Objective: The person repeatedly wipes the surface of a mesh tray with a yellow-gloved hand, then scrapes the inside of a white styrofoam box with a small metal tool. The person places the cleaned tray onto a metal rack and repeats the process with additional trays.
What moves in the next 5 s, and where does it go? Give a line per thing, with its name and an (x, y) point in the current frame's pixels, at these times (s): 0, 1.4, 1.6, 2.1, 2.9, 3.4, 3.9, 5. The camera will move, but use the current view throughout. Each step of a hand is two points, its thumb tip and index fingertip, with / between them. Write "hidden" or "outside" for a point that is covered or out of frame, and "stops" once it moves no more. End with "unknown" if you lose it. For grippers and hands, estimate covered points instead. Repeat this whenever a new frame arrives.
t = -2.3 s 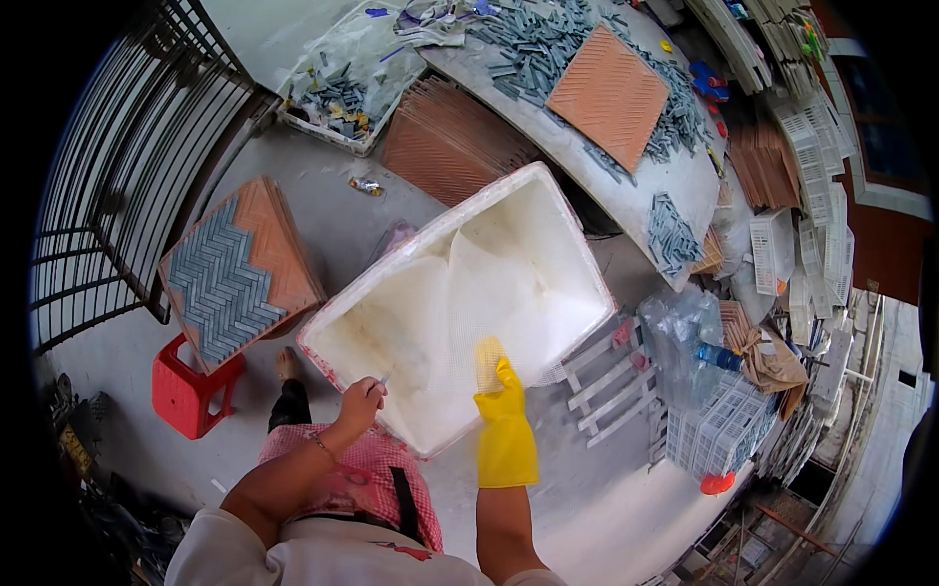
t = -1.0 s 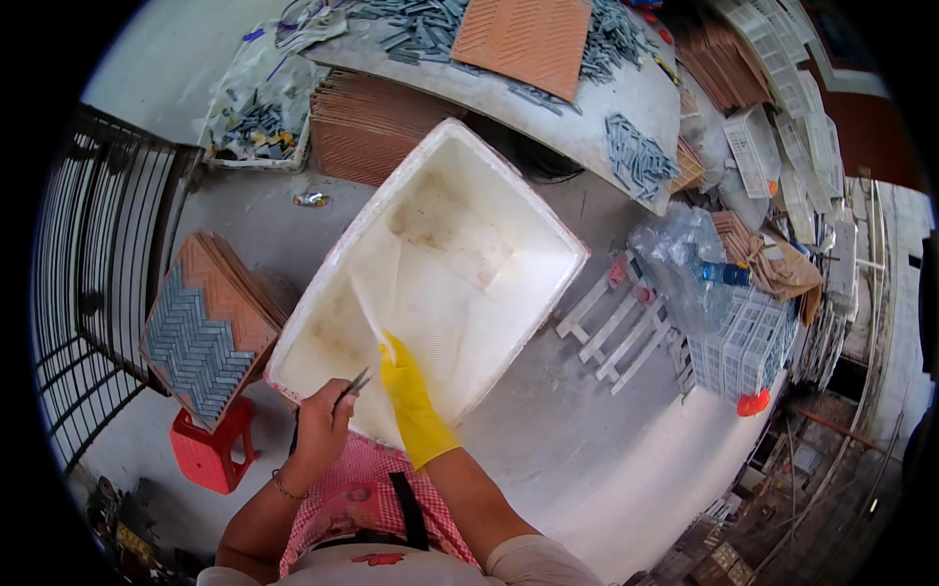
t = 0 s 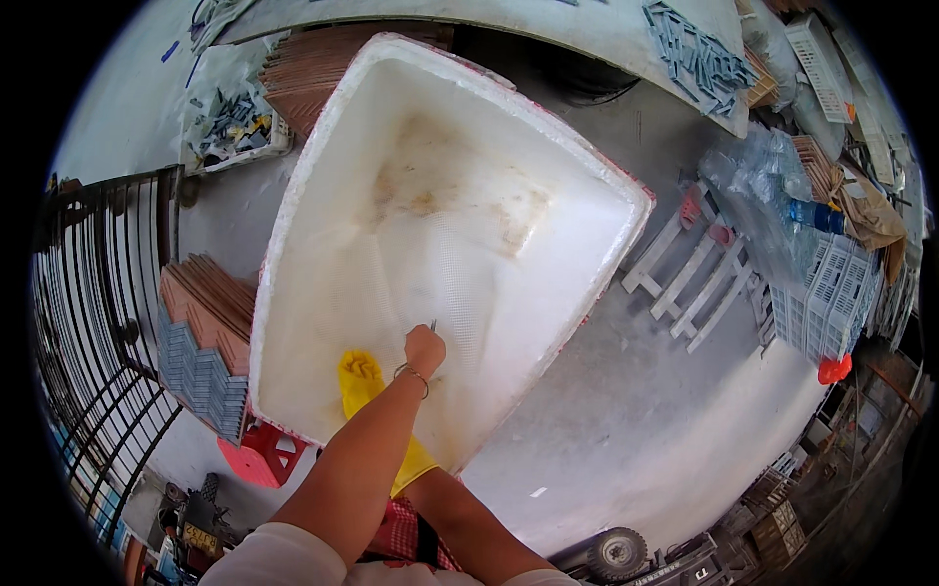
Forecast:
white mesh sheet: (433, 300) (389, 322) (413, 325) (419, 305) (355, 419) (193, 457) (193, 388) (220, 365)
metal tweezers: (433, 328) hidden (373, 331) (381, 316) (148, 504) (204, 495) (220, 497) (266, 497)
left hand: (431, 336)/(430, 338) (371, 369)/(369, 368) (349, 340)/(348, 340) (359, 339)/(350, 334) (155, 509)/(168, 523) (206, 495)/(211, 504) (227, 503)/(231, 508) (270, 503)/(273, 507)
right hand: (367, 446)/(366, 434) (417, 355)/(422, 343) (422, 355)/(425, 346) (381, 420)/(385, 413) (454, 470)/(448, 431) (192, 554)/(171, 501) (184, 370)/(187, 357) (218, 328)/(222, 332)

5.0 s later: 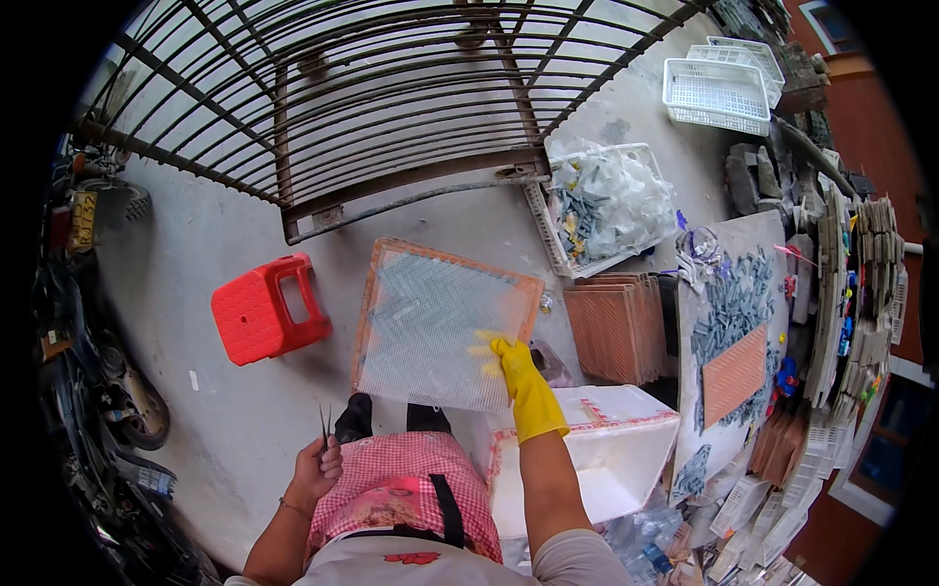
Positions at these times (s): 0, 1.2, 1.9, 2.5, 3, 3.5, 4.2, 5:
metal tweezers: (326, 428) (364, 407) (387, 394) (376, 389) (378, 389) (380, 389) (371, 394) (373, 436)
left hand: (321, 435)/(328, 444) (363, 414)/(367, 423) (385, 400)/(383, 408) (359, 397)/(357, 392) (361, 401)/(358, 397) (374, 392)/(366, 402) (366, 399)/(362, 402) (361, 437)/(363, 447)
right hand: (494, 340)/(480, 334) (502, 334)/(491, 342) (505, 337)/(499, 345) (498, 335)/(491, 346) (496, 336)/(497, 346) (500, 336)/(498, 344) (478, 339)/(486, 319) (409, 359)/(409, 326)

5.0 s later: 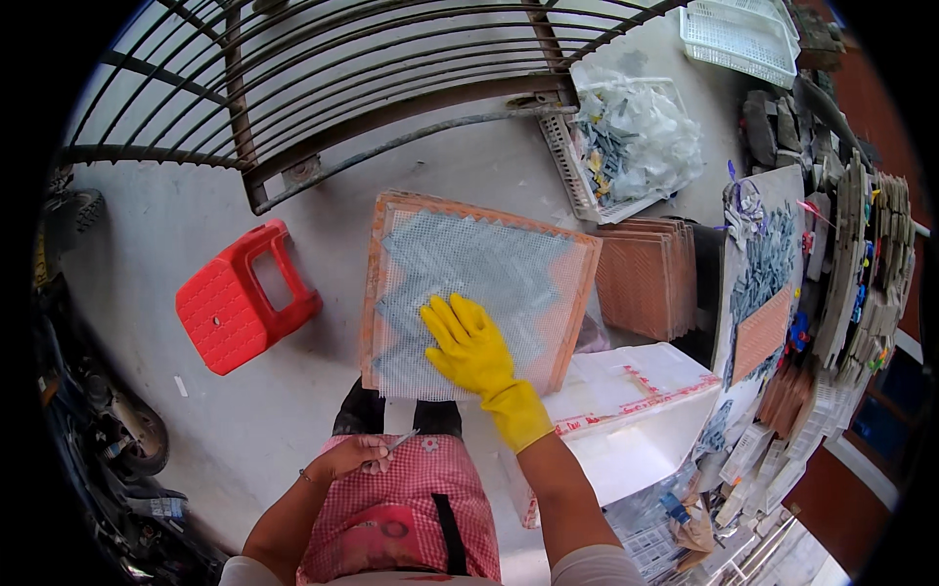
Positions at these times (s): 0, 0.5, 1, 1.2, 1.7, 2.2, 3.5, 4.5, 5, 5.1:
metal tweezers: (398, 441) (370, 443) (372, 443) (371, 435) (356, 433) (366, 434) (326, 319) (322, 315) (331, 303) (330, 303)
left hand: (384, 446)/(388, 456) (362, 451)/(364, 461) (363, 455)/(363, 463) (362, 448)/(363, 455) (345, 448)/(347, 456) (356, 447)/(358, 455) (346, 325)/(347, 307) (344, 320)/(341, 298) (342, 311)/(341, 290) (343, 310)/(342, 288)
right hand: (436, 351)/(433, 311) (363, 315)/(371, 269) (387, 237)/(427, 196) (381, 285)/(394, 230) (386, 295)/(410, 248) (420, 307)/(449, 263) (471, 316)/(500, 273) (456, 342)/(485, 301) unknown

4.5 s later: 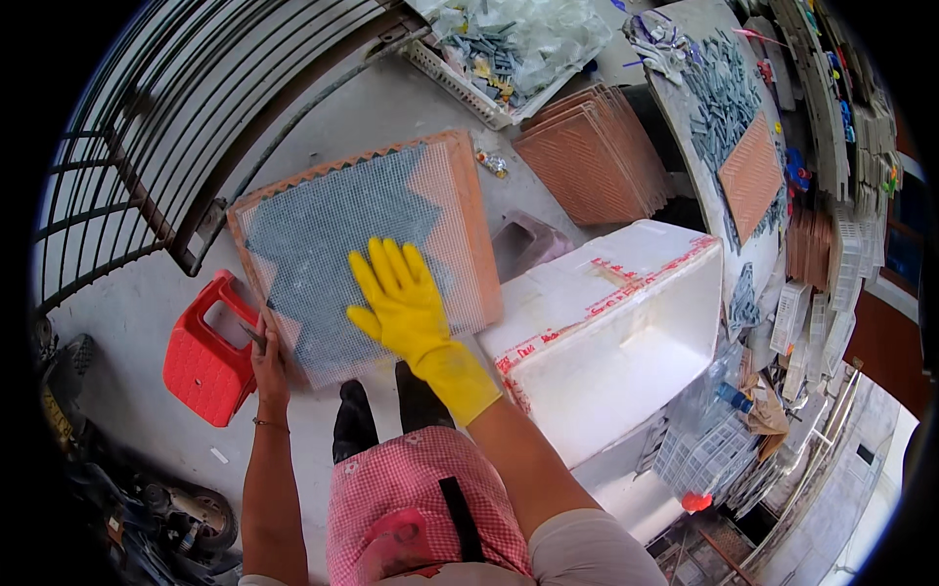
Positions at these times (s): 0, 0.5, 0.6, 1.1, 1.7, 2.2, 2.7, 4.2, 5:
metal tweezers: (254, 335) (261, 321) (258, 321) (262, 326) (257, 330) (263, 412) (264, 425) (275, 419) (278, 426)
left hand: (271, 331)/(268, 312) (269, 324)/(268, 305) (269, 323)/(267, 303) (273, 324)/(271, 302) (272, 328)/(273, 307) (273, 409)/(274, 395) (273, 422)/(274, 411) (290, 419)/(294, 409) (292, 422)/(296, 413)

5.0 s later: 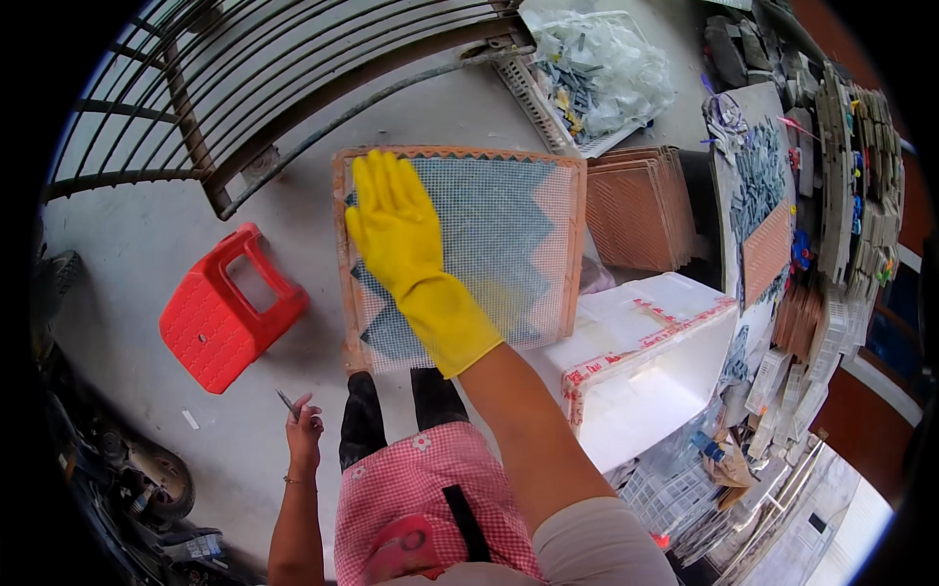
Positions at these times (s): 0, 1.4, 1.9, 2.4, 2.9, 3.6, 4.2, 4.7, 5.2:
metal tweezers: (289, 406) (286, 408) (273, 418) (278, 427) (307, 433) (315, 438) (260, 418) (302, 433) (319, 427)
left hand: (308, 404)/(311, 395) (302, 412)/(306, 400) (288, 422)/(293, 412) (294, 432)/(299, 423) (321, 438)/(326, 431) (329, 440)/(334, 433) (280, 424)/(285, 417) (322, 428)/(331, 431) (341, 424)/(348, 426)
right hand: (366, 214)/(376, 170) (345, 325)/(367, 275) (488, 264)/(530, 233) (376, 216)/(406, 160) (378, 289)/(406, 241) (424, 276)/(457, 232) (468, 288)/(504, 250) (398, 307)/(427, 268) (358, 318)/(370, 279)

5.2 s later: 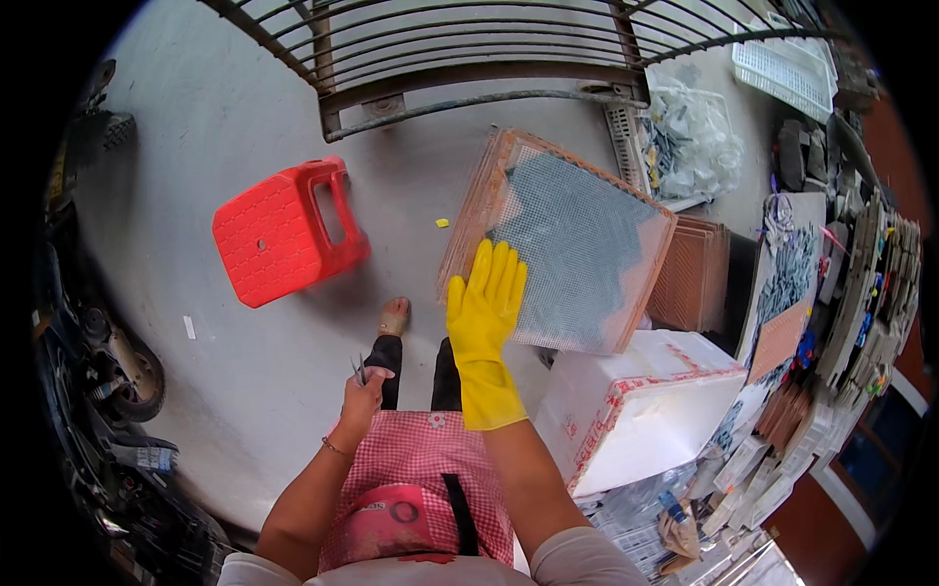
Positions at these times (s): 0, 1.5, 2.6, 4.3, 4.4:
metal tweezers: (359, 372) (454, 318) (461, 314) (479, 284) (478, 284)
small gray tile strip: hidden (491, 290) (491, 290) (485, 270) (484, 270)
left hand: (384, 376)/(389, 380) (463, 321)/(465, 305) (468, 318)/(466, 305) (481, 300)/(474, 283) (480, 300)/(474, 282)
right hand: (466, 278)/(493, 248) (564, 245)/(594, 230) unknown

